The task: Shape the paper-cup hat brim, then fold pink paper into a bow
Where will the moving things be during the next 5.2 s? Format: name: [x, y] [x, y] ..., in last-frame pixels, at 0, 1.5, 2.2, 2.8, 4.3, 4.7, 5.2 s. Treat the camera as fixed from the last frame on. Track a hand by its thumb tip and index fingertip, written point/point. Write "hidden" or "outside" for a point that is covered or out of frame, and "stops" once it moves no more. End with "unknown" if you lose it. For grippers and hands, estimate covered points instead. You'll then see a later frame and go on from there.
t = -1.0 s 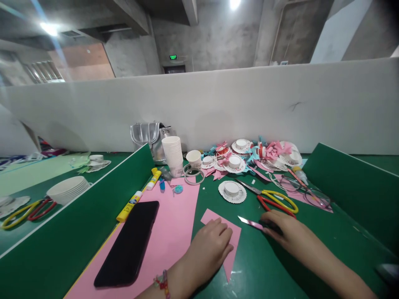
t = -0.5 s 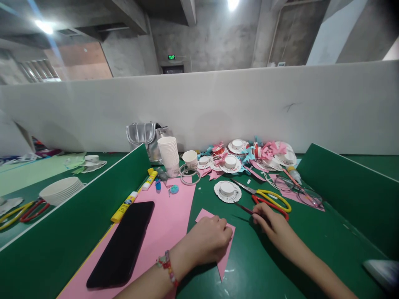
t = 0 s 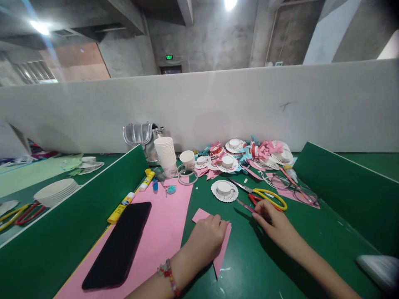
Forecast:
pink craft knife: [253, 212] [240, 236] [249, 237] [250, 238] [251, 237] [249, 236] [243, 232]
folded pink paper: [222, 239] [217, 236] [218, 233] [219, 232] stops
left hand: [220, 228]/[223, 231] [221, 233]/[220, 238] [221, 248]/[226, 240] [231, 262]/[230, 243] [227, 258]/[232, 240] [228, 257]/[233, 240] [225, 255]/[232, 239]
right hand: [254, 213]/[256, 214] [241, 236]/[242, 239] [244, 237]/[247, 241] [243, 237]/[249, 243] [248, 236]/[250, 242] [244, 235]/[248, 241] [236, 229]/[241, 237]

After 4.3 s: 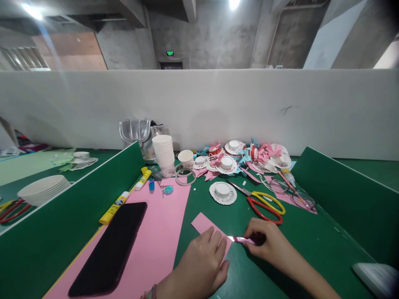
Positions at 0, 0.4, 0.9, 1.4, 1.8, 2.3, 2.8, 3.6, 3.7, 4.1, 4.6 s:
pink craft knife: [248, 241] [246, 240] [240, 236] [241, 236] [247, 244] [247, 243] [244, 241] [241, 236] [241, 237] [242, 236] [236, 231]
folded pink paper: [216, 234] [216, 234] [216, 233] [218, 244] [224, 251] [224, 255] stops
left hand: [224, 262]/[229, 244] [224, 261]/[230, 243] [221, 260]/[229, 242] [216, 263]/[225, 232] outside/[232, 240] outside/[231, 244] outside/[231, 244] outside/[231, 244] outside/[232, 245] stops
right hand: [245, 240]/[247, 246] [241, 238]/[245, 245] [233, 233]/[238, 241] [233, 233]/[233, 238] [241, 241]/[242, 248] [242, 241]/[244, 248] [240, 239]/[242, 247] [232, 233]/[233, 241] [233, 233]/[234, 242] [234, 232]/[235, 241] [228, 228]/[227, 233]

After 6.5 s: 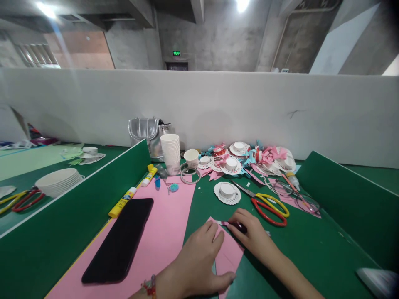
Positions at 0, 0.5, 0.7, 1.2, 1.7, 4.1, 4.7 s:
pink craft knife: [237, 226] [231, 221] [232, 222] [231, 219] [253, 207] stops
folded pink paper: [228, 252] [229, 251] [230, 253] [229, 254] [223, 252] [220, 248] [228, 239]
left hand: [235, 282]/[229, 243] [235, 285]/[229, 242] [236, 281]/[229, 243] [232, 275]/[228, 243] [222, 254]/[223, 233] [219, 247]/[208, 220] [218, 225]/[217, 224]
right hand: [229, 224]/[230, 230] [224, 219]/[222, 224] [225, 219]/[223, 223] [226, 215]/[224, 219] [231, 250]/[228, 236] [254, 228]/[247, 225] [235, 216]/[234, 227]

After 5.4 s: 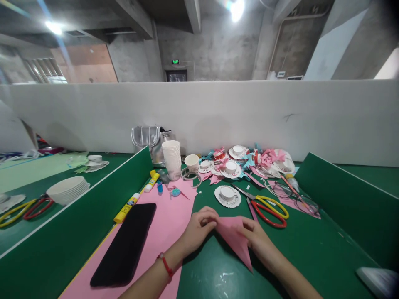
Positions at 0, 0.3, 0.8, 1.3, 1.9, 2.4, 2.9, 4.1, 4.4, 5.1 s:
folded pink paper: [235, 235] [229, 231] [227, 234] [224, 235] [230, 219] [232, 226] [228, 224] [226, 231] [226, 231] [223, 226]
left hand: [217, 224]/[221, 229] [211, 218]/[218, 227] [221, 222]/[209, 216] [217, 218]/[215, 211] [223, 225]/[219, 226] [226, 230]/[217, 236] [231, 230]/[225, 223] [233, 236]/[229, 239] [233, 236]/[228, 241] [222, 215]/[214, 226]
right hand: [232, 224]/[227, 225] [232, 223]/[235, 230] [235, 226]/[238, 210] [237, 242]/[228, 238] [234, 228]/[235, 229] [238, 221]/[243, 228] [238, 223]/[246, 232] [238, 224]/[238, 225] [238, 223]/[237, 224] [236, 223]/[240, 230]

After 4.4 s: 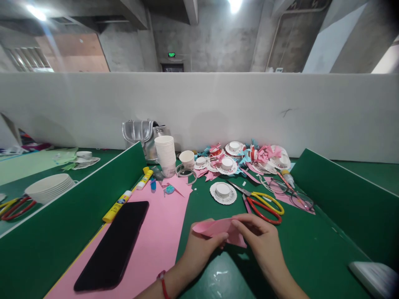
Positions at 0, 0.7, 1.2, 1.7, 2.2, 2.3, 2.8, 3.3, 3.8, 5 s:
folded pink paper: [220, 230] [218, 224] [210, 231] [207, 229] [215, 216] [220, 212] [225, 209] [233, 202] [223, 219] [229, 237]
left hand: [227, 235]/[222, 239] [216, 214]/[208, 225] [208, 196]/[210, 200] [201, 192]/[206, 190] [215, 211]/[209, 215] [216, 215]/[212, 215] [211, 222]/[206, 220] [201, 229]/[191, 232] [214, 209]/[221, 212] [219, 224]/[224, 235]
right hand: [233, 222]/[232, 223] [231, 221]/[234, 229] [224, 229]/[229, 236] [221, 231]/[225, 239] [230, 221]/[231, 226] [233, 219]/[234, 224] [238, 215]/[238, 217] [244, 211]/[245, 212] [241, 211]/[241, 212] [235, 222]/[235, 225]

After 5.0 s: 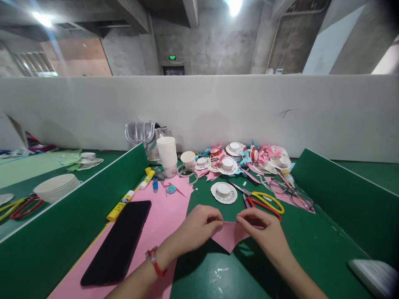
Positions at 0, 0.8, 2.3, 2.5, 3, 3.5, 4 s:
folded pink paper: [229, 235] [225, 227] [223, 233] [218, 229] [225, 216] [228, 218] [221, 217]
left hand: [220, 222]/[225, 233] [216, 217]/[217, 224] [221, 220]/[220, 228] [216, 216]/[215, 226] [221, 217]/[224, 204] [241, 246]/[229, 199] [219, 214]/[219, 211]
right hand: [236, 220]/[236, 223] [239, 223]/[237, 228] [243, 221]/[242, 225] [245, 214]/[247, 219] [230, 225]/[236, 235] [231, 224]/[242, 236] [238, 215]/[238, 213]

